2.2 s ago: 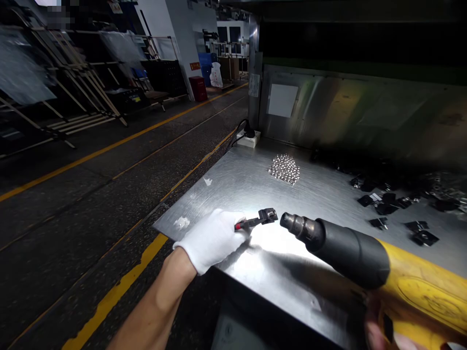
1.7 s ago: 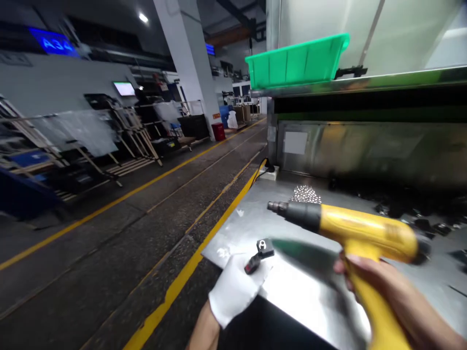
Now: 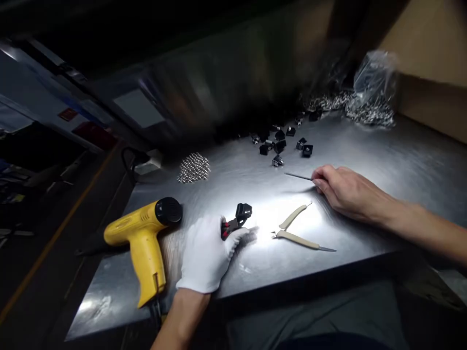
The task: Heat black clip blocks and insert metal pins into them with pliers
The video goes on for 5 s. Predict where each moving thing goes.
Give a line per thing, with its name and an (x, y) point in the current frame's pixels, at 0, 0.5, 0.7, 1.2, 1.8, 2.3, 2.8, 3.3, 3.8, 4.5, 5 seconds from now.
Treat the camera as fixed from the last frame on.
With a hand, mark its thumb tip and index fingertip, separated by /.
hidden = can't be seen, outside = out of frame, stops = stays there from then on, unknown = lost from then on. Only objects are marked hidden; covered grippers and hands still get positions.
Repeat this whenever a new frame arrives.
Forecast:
red-handled pliers: (230, 227) (231, 224) (231, 224) (236, 224) (239, 218) (241, 218) (242, 218) (246, 219) (249, 215) (247, 213) (250, 216)
black clip block: (244, 211) (245, 210) (244, 212) (250, 213) (252, 208) (253, 206) (254, 205) (260, 205) (262, 201) (259, 197) (261, 203)
thin L-shaped metal rod: (305, 178) (279, 208) (275, 211) (277, 210) (275, 209) (270, 212) (269, 213) (280, 204) (282, 201) stops
left hand: (241, 226)/(225, 234) (244, 225)/(226, 232) (244, 224)/(226, 233) (247, 227)/(227, 231) (249, 220)/(231, 229) (252, 220)/(232, 231) (253, 219)/(232, 232) (255, 222)/(236, 230) (249, 222)/(241, 226) (251, 216)/(241, 221) (259, 225)/(244, 229)
right hand: (316, 182)/(313, 181) (283, 202)/(279, 207) (281, 205)/(279, 210) (283, 205)/(280, 210) (283, 203)/(279, 206) (283, 207)/(282, 213) (285, 216)/(286, 223) (281, 202)/(283, 209) (281, 199)/(284, 206) (285, 194)/(287, 201) unknown

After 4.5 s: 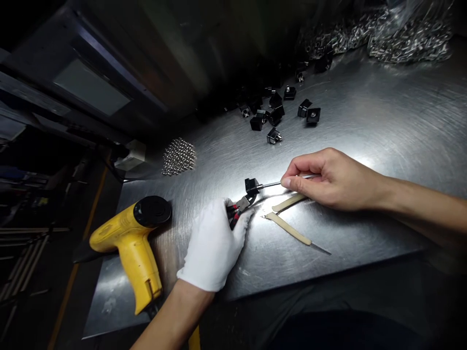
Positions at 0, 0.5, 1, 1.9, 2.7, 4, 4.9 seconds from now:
red-handled pliers: (239, 207) (242, 211) (236, 209) (244, 199) (246, 197) (250, 198) (251, 192)
black clip block: (252, 186) (253, 194) (248, 191) (255, 182) (258, 180) (263, 184) (262, 180)
thin L-shaped metal rod: (281, 183) (277, 186) (273, 189) (279, 183) (279, 189) (286, 181) (288, 177)
left hand: (244, 211)/(233, 217) (252, 223)/(237, 226) (232, 215)/(233, 217) (240, 210)/(236, 217) (241, 208)/(236, 213) (251, 206)/(244, 219) (250, 203)/(243, 210)

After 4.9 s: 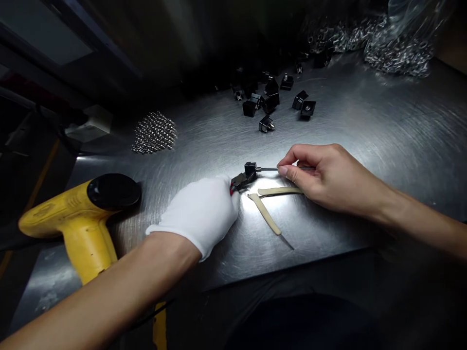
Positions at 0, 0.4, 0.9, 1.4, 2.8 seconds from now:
red-handled pliers: (238, 182) (239, 185) (240, 187) (241, 188) (184, 227)
black clip block: (250, 170) (251, 172) (252, 173) (251, 172) (188, 198)
thin L-shaped metal rod: (279, 168) (280, 176) (276, 182) (280, 186) (169, 138)
left hand: (235, 192)/(227, 199) (232, 196)/(227, 204) (231, 200)/(228, 205) (233, 200)/(231, 208) (179, 228)/(182, 239)
right hand: (282, 171)/(283, 176) (287, 179)/(283, 182) (285, 186)/(280, 188) (281, 187)/(277, 187) (164, 139)/(175, 135)

